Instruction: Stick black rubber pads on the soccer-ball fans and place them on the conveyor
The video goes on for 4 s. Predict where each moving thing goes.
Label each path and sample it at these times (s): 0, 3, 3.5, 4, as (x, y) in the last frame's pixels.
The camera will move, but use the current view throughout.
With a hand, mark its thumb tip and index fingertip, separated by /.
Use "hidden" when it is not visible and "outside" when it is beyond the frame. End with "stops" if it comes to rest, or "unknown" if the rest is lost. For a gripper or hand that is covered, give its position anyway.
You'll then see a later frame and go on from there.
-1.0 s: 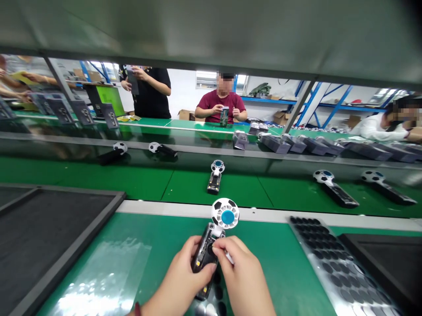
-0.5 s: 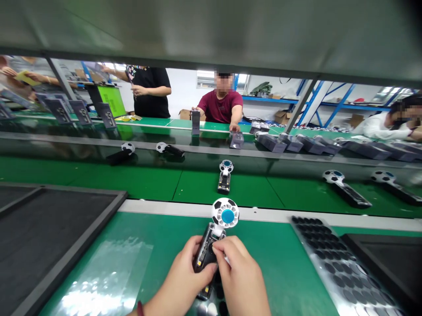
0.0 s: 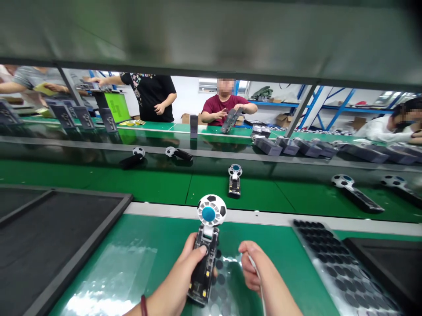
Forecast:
soccer-ball handheld fan: (206, 248) (206, 171) stops
soccer-ball handheld fan: (179, 154) (212, 157) (151, 189) (166, 239)
white charging cable: (257, 274) hidden hidden (215, 245)
left hand: (206, 246)/(207, 240) (222, 156)/(219, 154) (159, 176)/(173, 173) (174, 219)/(186, 231)

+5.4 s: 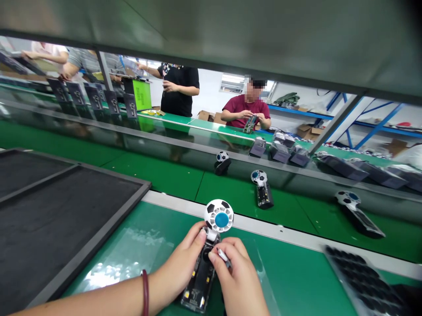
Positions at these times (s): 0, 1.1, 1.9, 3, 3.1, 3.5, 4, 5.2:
soccer-ball handheld fan: (208, 253) (204, 250) (209, 251) (249, 164) stops
soccer-ball handheld fan: (222, 162) (222, 162) (222, 162) (222, 162) (222, 162) (316, 166) (260, 211) (227, 261)
white charging cable: (223, 255) (230, 251) (217, 262) hidden hidden hidden (244, 240) (250, 274)
round black rubber pad: (208, 255) (202, 248) (204, 255) hidden hidden hidden hidden hidden
left hand: (206, 228)/(212, 225) (207, 248)/(205, 223) (207, 236)/(209, 222) (253, 164)/(251, 159) (265, 168)/(261, 164) (283, 169)/(281, 171) (207, 184)/(229, 186) (235, 297)/(228, 267)
right hand: (215, 253)/(210, 259) (231, 252)/(224, 244) (219, 260)/(216, 267) unknown

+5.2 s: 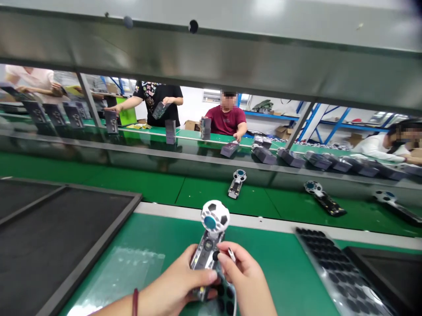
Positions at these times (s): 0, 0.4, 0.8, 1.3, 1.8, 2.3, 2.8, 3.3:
soccer-ball handheld fan: (210, 246) (214, 253) (213, 253) (213, 254) (212, 251) (199, 259) (196, 253) (198, 254)
white charging cable: (231, 255) (231, 256) (226, 263) (223, 264) (223, 265) (218, 263) (214, 259) (211, 261)
round black rubber pad: (216, 255) (215, 256) (211, 260) (211, 260) (210, 258) (202, 253) (194, 248) hidden
left hand: (218, 272)/(214, 255) (214, 291)/(208, 263) (213, 295)/(207, 266) (215, 293)/(207, 266) (215, 286)/(208, 265) (203, 250)/(206, 242) (199, 243)/(203, 245) (199, 241)/(201, 233)
right hand: (219, 254)/(217, 250) (220, 250)/(217, 254) (218, 261)/(213, 265) (221, 264)/(212, 266) (218, 260)/(213, 257) (225, 250)/(224, 244) (216, 257)/(213, 261) (214, 260)/(216, 271)

